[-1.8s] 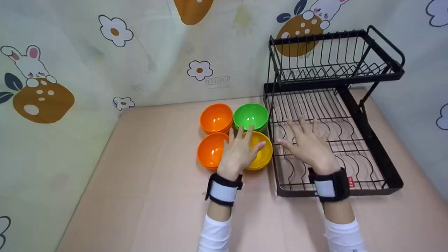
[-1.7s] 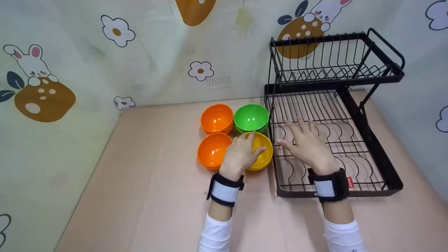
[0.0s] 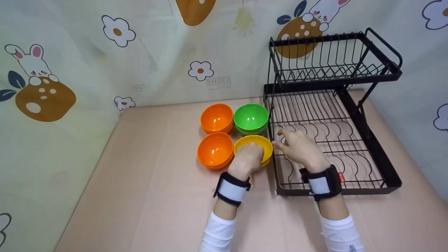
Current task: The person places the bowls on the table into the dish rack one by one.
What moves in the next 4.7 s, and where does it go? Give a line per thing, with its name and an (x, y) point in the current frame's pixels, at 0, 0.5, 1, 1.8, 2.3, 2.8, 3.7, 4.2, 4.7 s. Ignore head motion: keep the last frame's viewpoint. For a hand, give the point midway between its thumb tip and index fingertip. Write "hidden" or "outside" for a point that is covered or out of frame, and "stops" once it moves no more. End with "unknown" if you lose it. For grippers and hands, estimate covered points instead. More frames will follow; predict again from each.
yellow plastic bowl: hidden hidden (261, 134) (271, 128) (274, 126) (277, 124) (290, 117) (299, 112) (298, 112)
right hand: (272, 140) (272, 134) (275, 129) (278, 123) (279, 120) (282, 117) (297, 109) (306, 106) (303, 107)

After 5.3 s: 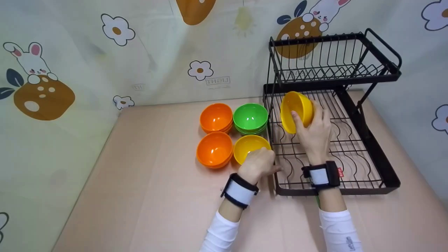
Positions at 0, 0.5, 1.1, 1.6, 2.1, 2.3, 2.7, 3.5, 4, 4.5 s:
yellow plastic bowl: (297, 113) (297, 113) (298, 115) (297, 118) (296, 122) (295, 124) (294, 124) (291, 124) stops
right hand: (300, 109) (301, 108) (302, 110) (300, 112) (296, 117) (294, 118) (292, 120) stops

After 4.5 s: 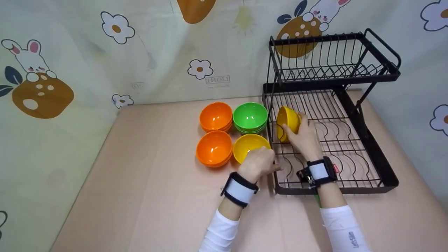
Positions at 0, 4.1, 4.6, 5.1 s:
yellow plastic bowl: (251, 149) (255, 137) (264, 128) (271, 126)
left hand: (274, 170) (263, 155) (273, 148) (278, 148)
right hand: (290, 121) (284, 119) stops

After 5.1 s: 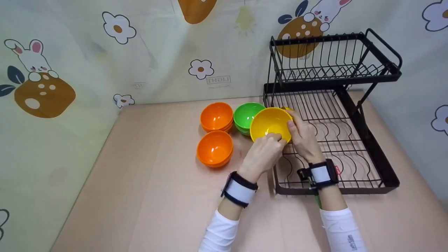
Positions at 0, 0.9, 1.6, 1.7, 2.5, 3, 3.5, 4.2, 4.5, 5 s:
yellow plastic bowl: (272, 126) (276, 126) (288, 121) (290, 119) (300, 113) (310, 110) (320, 110) (323, 112) (321, 112) (316, 116)
left hand: (279, 148) (283, 148) (282, 147) (281, 149) (272, 166) stops
right hand: (283, 116) (286, 116) (299, 112) (301, 112) (313, 108) (323, 106) (332, 105) (328, 106) (325, 107) (317, 111)

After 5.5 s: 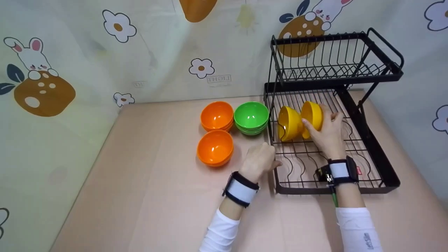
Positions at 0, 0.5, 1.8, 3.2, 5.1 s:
yellow plastic bowl: (312, 120) (308, 122) (303, 122) (309, 124) (309, 124)
left hand: (274, 165) (274, 165) (274, 165) (273, 164) (256, 130)
right hand: (310, 114) (306, 116) (303, 120) (301, 120) (304, 123)

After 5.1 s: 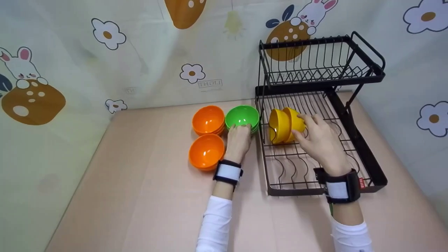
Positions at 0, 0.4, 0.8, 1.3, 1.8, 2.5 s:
green plastic bowl: (242, 118) (243, 118) (245, 117) (254, 115) (278, 119) (287, 120)
left hand: (247, 134) (244, 133) (247, 134) (261, 135) (281, 142) (293, 142)
right hand: (293, 125) (293, 125) (292, 125) (299, 118) (300, 112) (299, 113)

